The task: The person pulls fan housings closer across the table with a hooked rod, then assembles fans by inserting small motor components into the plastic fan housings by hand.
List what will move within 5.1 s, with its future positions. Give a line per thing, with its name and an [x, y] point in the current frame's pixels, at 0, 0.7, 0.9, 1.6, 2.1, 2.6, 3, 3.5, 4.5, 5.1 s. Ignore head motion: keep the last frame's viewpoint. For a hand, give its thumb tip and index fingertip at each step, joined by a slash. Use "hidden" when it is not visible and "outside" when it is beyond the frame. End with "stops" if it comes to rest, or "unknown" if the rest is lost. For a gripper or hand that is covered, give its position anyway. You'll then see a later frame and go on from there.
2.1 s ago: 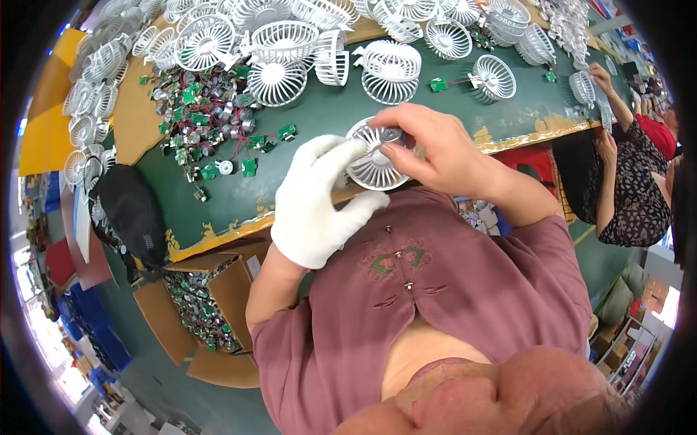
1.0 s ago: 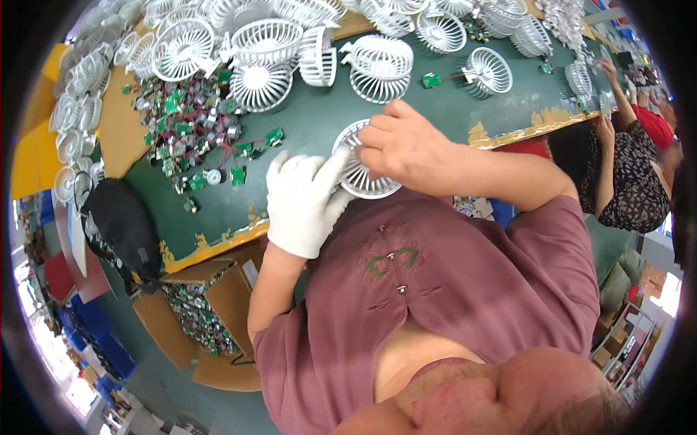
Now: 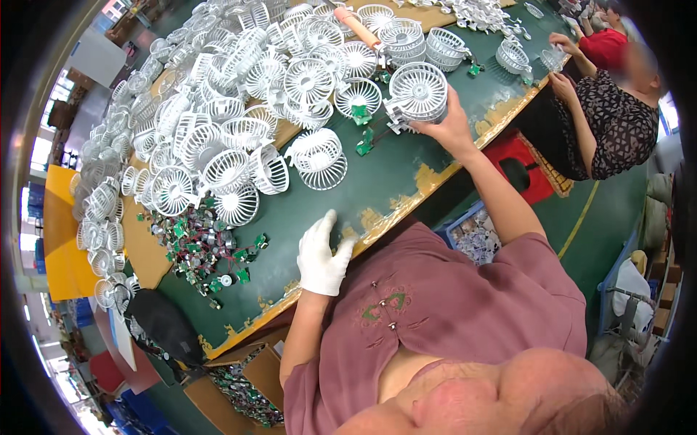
white plastic fan housing stack: [418, 92] [473, 46] [476, 43] [469, 49] stops
white plastic fan housing: [316, 150] [316, 150] [316, 150] [313, 149] [355, 149] [343, 217] [335, 223] [338, 217] [343, 222] [348, 222]
small motor with wired circuit board: hidden hidden hidden hidden [187, 264] [264, 221] [275, 235] [285, 237] hidden hidden
left hand: [354, 242]/[330, 212] [352, 239]/[340, 219] [353, 238]/[341, 217] [230, 239]/[227, 249] [173, 272]/[181, 263] [259, 239]/[259, 244] [262, 235]/[264, 240] [258, 245]/[267, 239] [341, 252]/[328, 236] [311, 248]/[305, 236]
right hand: [413, 124]/[437, 82] [465, 62]/[486, 50] [470, 62]/[491, 55] [324, 168]/[313, 131] [367, 127]/[355, 133] [347, 206]/[344, 189] [331, 222]/[324, 214] [294, 250]/[279, 228] [351, 227]/[346, 216] [348, 229]/[343, 215]

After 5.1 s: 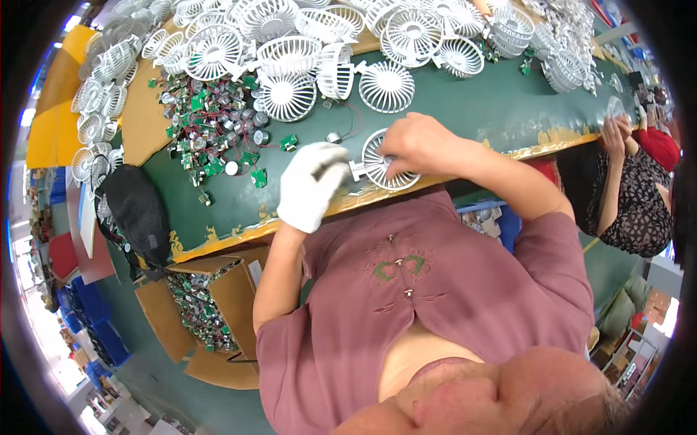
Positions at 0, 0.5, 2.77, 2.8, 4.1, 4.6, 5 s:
white plastic fan housing: [387, 86] [382, 88] [393, 161] [393, 161] hidden hidden hidden
white plastic fan housing: [461, 57] [461, 57] [461, 57] [461, 57] [459, 91] [473, 99] [393, 160]
small motor with wired circuit board: [333, 138] [316, 132] hidden hidden hidden hidden hidden
small motor with wired circuit board: hidden hidden hidden hidden [230, 177] [151, 165] [278, 177]
left hand: [347, 170]/[345, 154] [323, 134]/[313, 127] [373, 189]/[374, 171] [373, 189]/[375, 171] [243, 177]/[231, 171] [156, 156]/[143, 151] [277, 171]/[273, 153]
right hand: [392, 167]/[392, 149] [391, 116]/[372, 64] [398, 174]/[402, 162] [398, 174]/[401, 162] [462, 120]/[465, 104] [462, 125]/[470, 116] [400, 204]/[396, 187]

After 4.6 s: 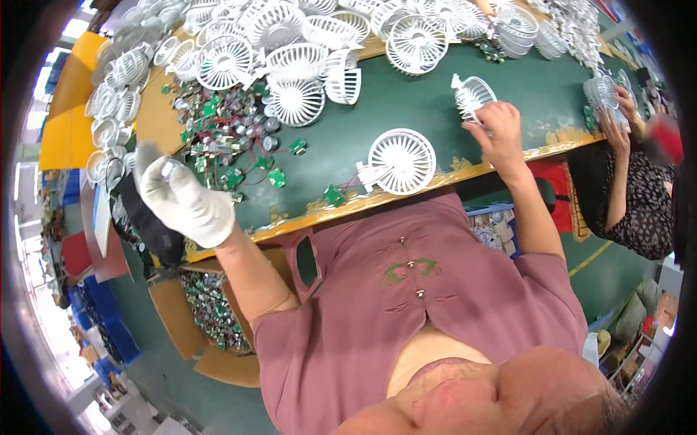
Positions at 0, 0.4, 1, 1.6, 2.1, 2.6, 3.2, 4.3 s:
white plastic fan housing: [476, 100] [398, 162] [393, 157] [398, 159] [402, 163] [401, 159] [400, 161] [566, 64]
small motor with wired circuit board: [166, 169] [287, 180] [400, 168] hidden hidden [400, 159] [400, 161] hidden
left hand: [170, 160]/[158, 155] [286, 174]/[282, 157] [398, 194]/[368, 136] [377, 187]/[378, 170] [383, 194]/[378, 177] [294, 151]/[278, 135] [271, 122]/[260, 114] [276, 142]/[275, 145]
right hand: [466, 126]/[474, 117] [406, 206]/[401, 188] [400, 181]/[391, 158] [403, 171]/[406, 157] [407, 169]/[410, 165] [406, 179]/[397, 153] [416, 188]/[413, 157] [545, 66]/[552, 50]

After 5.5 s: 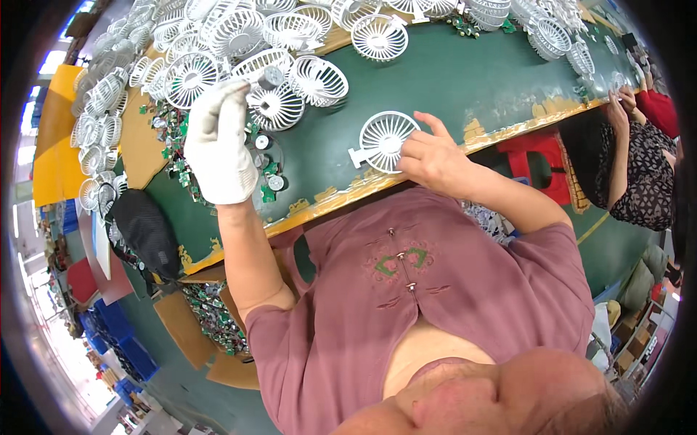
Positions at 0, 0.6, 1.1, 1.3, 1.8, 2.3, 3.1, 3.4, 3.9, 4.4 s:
white plastic fan housing: [390, 141] [393, 136] [384, 143] [376, 143] [365, 140] [373, 141] hidden hidden hidden hidden
small motor with wired circuit board: [270, 78] [371, 152] hidden hidden hidden hidden hidden hidden hidden hidden
left hand: [239, 96]/[246, 84] [333, 166]/[338, 158] [359, 179]/[350, 144] [347, 167]/[347, 147] [336, 165]/[342, 144] [343, 165]/[346, 146] [345, 166]/[342, 153] [359, 157]/[354, 144] [353, 161]/[347, 145] [347, 176]/[340, 163]
right hand: [406, 175]/[409, 164] [356, 173]/[360, 159] [365, 155]/[365, 146] [367, 151]/[369, 145] [360, 149]/[361, 143] [374, 149]/[374, 144] [380, 323]/[289, 267] [386, 341]/[295, 295] [531, 251]/[472, 218] [434, 266]/[388, 239]

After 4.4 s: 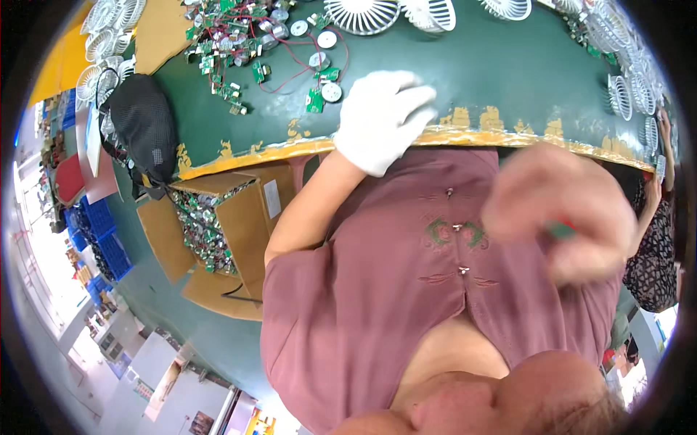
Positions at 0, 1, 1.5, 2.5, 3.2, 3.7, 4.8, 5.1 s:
white plastic fan housing: [429, 12] [470, 68] [462, 72] [457, 95] [448, 96] [452, 97] [466, 96] [466, 96]
small motor with wired circuit board: hidden hidden outside [455, 87] hidden hidden [442, 91] [442, 91]
small motor with wired circuit board: hidden hidden hidden hidden hidden hidden [290, 20] [300, 34]
left hand: [425, 114]/[425, 97] [331, 107]/[347, 85] outside [435, 125]/[431, 76] [414, 119]/[415, 101] [413, 122]/[423, 101] [313, 25]/[298, 18] [312, 39]/[297, 29]
right hand: [550, 286]/[504, 228] [493, 100]/[492, 90] [484, 86]/[490, 62] [448, 101]/[451, 64] [441, 110]/[448, 100] [455, 106]/[445, 92] [507, 47]/[512, 18] [513, 42]/[512, 40]

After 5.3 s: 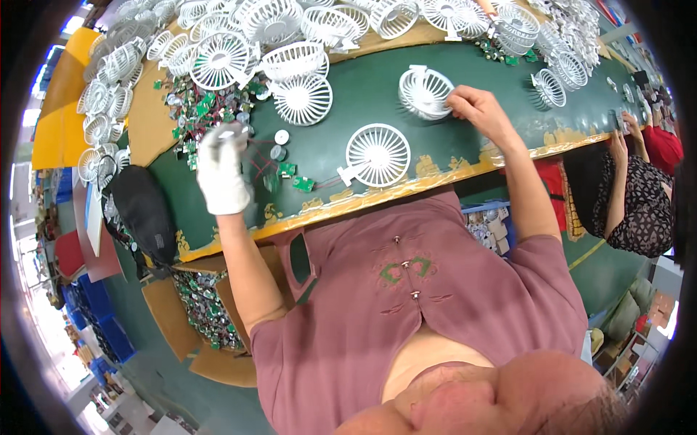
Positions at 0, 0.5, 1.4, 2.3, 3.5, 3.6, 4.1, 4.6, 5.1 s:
white plastic fan housing: [426, 94] [386, 144] [374, 154] [377, 154] [376, 146] [376, 146] hidden hidden hidden
small motor with wired circuit board: [232, 134] [271, 182] [377, 154] hidden hidden hidden hidden hidden hidden
small motor with wired circuit board: hidden hidden hidden hidden [270, 184] [288, 187] [379, 164] hidden hidden
left hand: [231, 138]/[226, 129] [265, 183]/[265, 159] [375, 191]/[361, 158] [309, 169]/[296, 149] [275, 190]/[261, 156] [288, 190]/[275, 155] [364, 194]/[329, 143] [357, 188]/[357, 168] [357, 191]/[356, 172]
right hand: [450, 98]/[448, 103] [398, 122]/[390, 119] [384, 158]/[382, 149] [389, 161]/[375, 137] [390, 195]/[383, 180] [389, 197]/[381, 179] [374, 181]/[364, 154] [378, 166]/[386, 153] [378, 163]/[381, 161]

